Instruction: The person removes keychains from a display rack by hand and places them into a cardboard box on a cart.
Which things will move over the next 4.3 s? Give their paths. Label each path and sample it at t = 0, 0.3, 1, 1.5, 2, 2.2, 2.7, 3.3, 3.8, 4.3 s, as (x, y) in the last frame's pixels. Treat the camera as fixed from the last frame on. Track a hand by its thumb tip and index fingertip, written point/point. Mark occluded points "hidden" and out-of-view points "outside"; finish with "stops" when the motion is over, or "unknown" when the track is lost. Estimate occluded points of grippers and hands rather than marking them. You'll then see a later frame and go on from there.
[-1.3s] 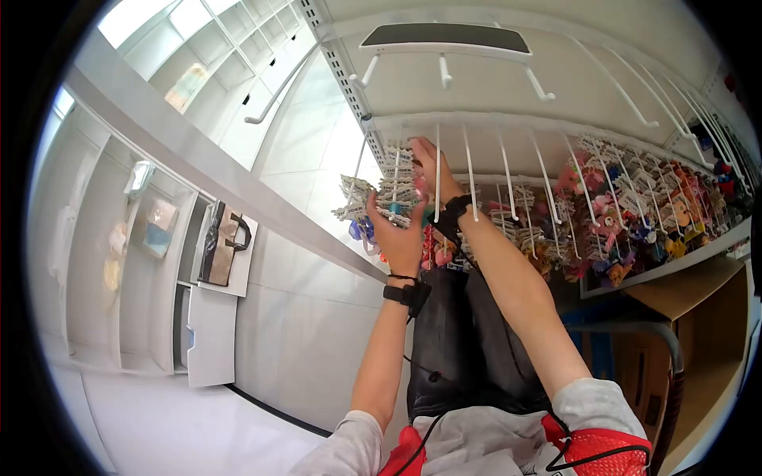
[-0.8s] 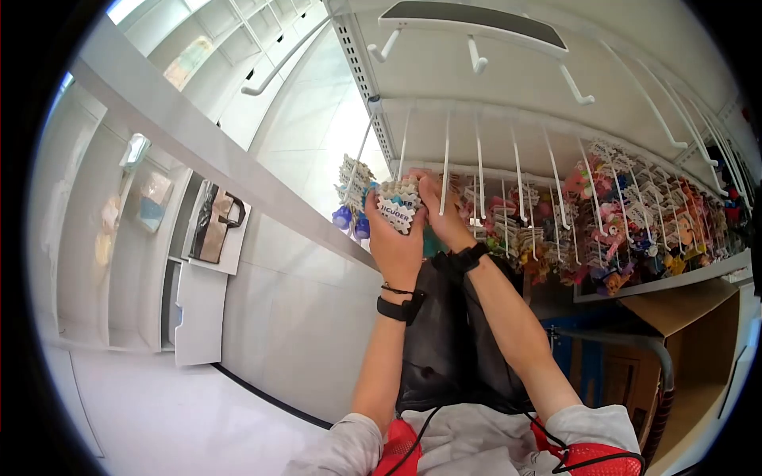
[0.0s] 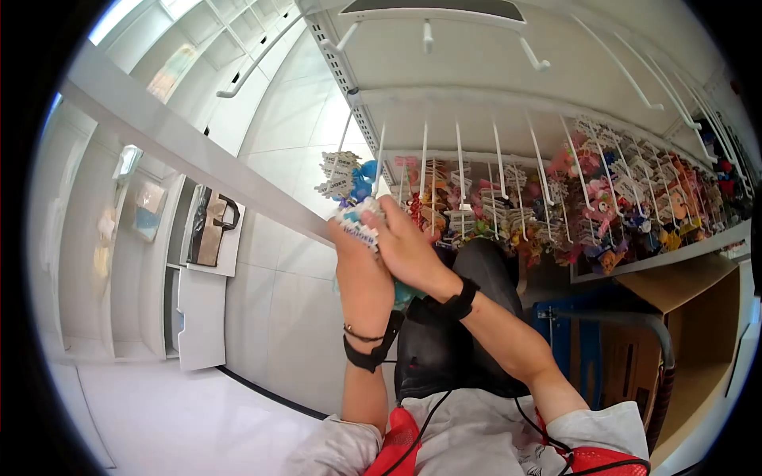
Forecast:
bunch of teal and pink keychains: (364, 228) (430, 260) hidden hidden hidden hidden hidden hidden hidden hidden
bunch of blue and purple keychains: (349, 178) (349, 178) (349, 178) (349, 178) (349, 178) (348, 184) (349, 219) (379, 259) hidden hidden
left hand: (376, 237)/(343, 211) (447, 297)/(403, 252) unknown
right hand: (366, 212)/(371, 213) (434, 283)/(445, 271) unknown

